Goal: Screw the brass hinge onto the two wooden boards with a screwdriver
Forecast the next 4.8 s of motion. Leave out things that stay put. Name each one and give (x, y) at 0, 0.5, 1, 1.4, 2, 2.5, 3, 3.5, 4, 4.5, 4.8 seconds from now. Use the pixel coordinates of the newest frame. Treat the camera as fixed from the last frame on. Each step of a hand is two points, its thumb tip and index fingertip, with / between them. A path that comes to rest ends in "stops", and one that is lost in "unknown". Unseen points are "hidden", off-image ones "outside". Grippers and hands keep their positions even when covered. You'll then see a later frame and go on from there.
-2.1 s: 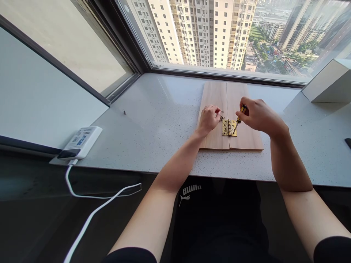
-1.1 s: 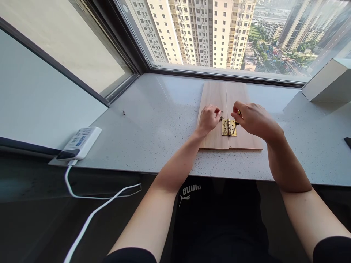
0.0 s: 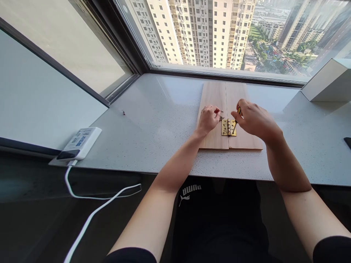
left hand: (219, 112)/(220, 115) (218, 112)/(220, 115) (219, 112)/(220, 115) (219, 112)/(220, 115) (219, 112)/(220, 115) (222, 117)/(224, 118) (231, 134)/(234, 133) stops
right hand: (234, 112)/(236, 115) (236, 107)/(240, 113) (233, 110)/(239, 117) (235, 111)/(240, 114) (238, 110)/(239, 119) (239, 115)/(237, 111) (238, 117)/(237, 114) (238, 118)/(237, 113) (236, 118)/(235, 115) (240, 117)/(237, 113) (237, 112)/(239, 113)

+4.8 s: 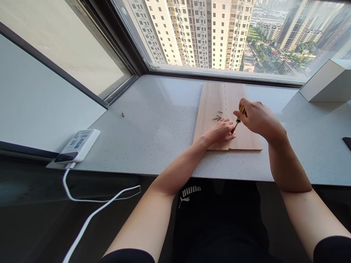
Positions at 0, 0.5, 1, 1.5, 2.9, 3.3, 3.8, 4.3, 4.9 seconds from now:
yellow and black screwdriver: (240, 118) (241, 117) (242, 116) (242, 117) (248, 94) (248, 112) (242, 116) stops
brass hinge: (232, 131) (232, 131) (232, 131) (232, 131) (232, 131) (232, 131) (232, 127) (239, 111) (234, 94)
left hand: (233, 133)/(231, 135) (236, 134)/(231, 135) (234, 133)/(232, 135) (236, 132)/(230, 136) (216, 115)/(219, 115) (218, 117)/(221, 115) (228, 139)/(232, 123) (227, 129)/(225, 115) (226, 109)/(222, 99)
right hand: (236, 113)/(238, 114) (238, 112)/(239, 114) (240, 111)/(241, 111) (239, 111)/(243, 112) (252, 95)/(253, 91) (251, 112)/(256, 113) (245, 118)/(250, 122) (242, 120)/(247, 124) (242, 121)/(246, 125)

